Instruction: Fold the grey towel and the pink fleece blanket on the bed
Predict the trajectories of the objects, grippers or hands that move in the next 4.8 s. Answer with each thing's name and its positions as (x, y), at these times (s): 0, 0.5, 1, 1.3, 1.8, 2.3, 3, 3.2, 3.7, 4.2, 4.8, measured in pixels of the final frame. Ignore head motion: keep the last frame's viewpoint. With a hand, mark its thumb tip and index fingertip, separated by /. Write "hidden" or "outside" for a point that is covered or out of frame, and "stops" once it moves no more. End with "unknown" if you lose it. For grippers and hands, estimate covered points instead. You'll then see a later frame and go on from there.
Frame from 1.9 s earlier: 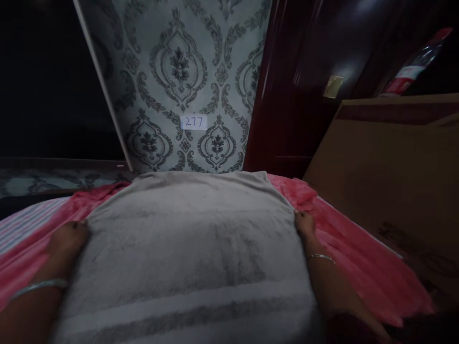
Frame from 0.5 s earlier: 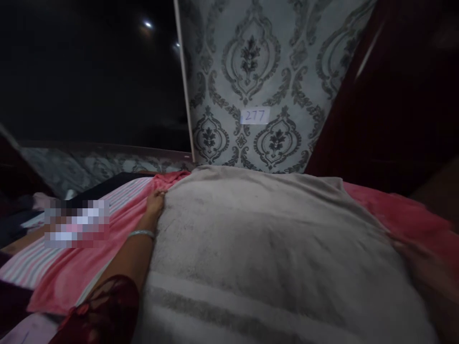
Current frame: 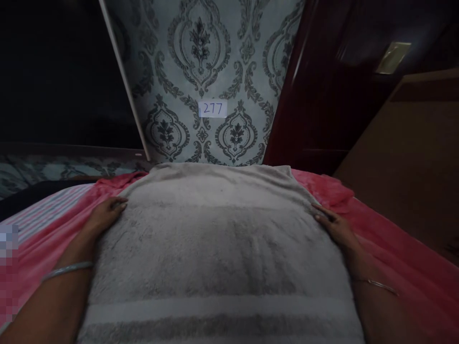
grey striped towel: (219, 268) (212, 264) (216, 268) (217, 268) (214, 268) (214, 268) (211, 264) stops
right hand: (315, 215)/(313, 205) (327, 209)/(324, 205) (293, 214)/(291, 215) (293, 212)/(291, 212) (284, 211)/(284, 213) (270, 215)/(268, 214) (276, 205)/(274, 206) (279, 202)/(276, 204) (276, 205)/(274, 207) (271, 215)/(268, 207) (277, 208)/(276, 207)

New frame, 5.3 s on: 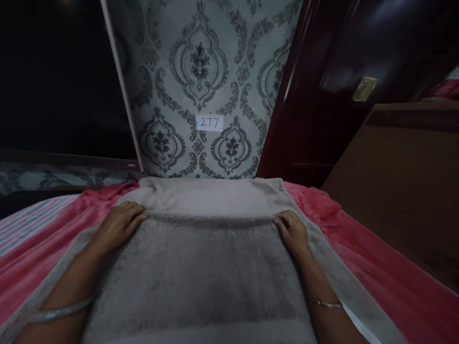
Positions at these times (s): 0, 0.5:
grey striped towel: (204, 282) (203, 292)
left hand: (148, 215)/(146, 216) (143, 220)/(137, 224)

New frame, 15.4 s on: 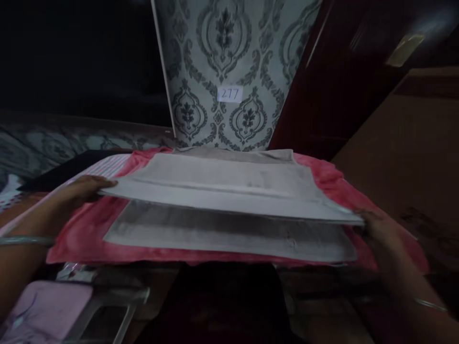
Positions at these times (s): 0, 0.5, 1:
grey striped towel: (226, 182) (230, 197) (224, 194)
right hand: (357, 199)/(350, 201) (338, 228)/(338, 227) (335, 224)/(333, 220)

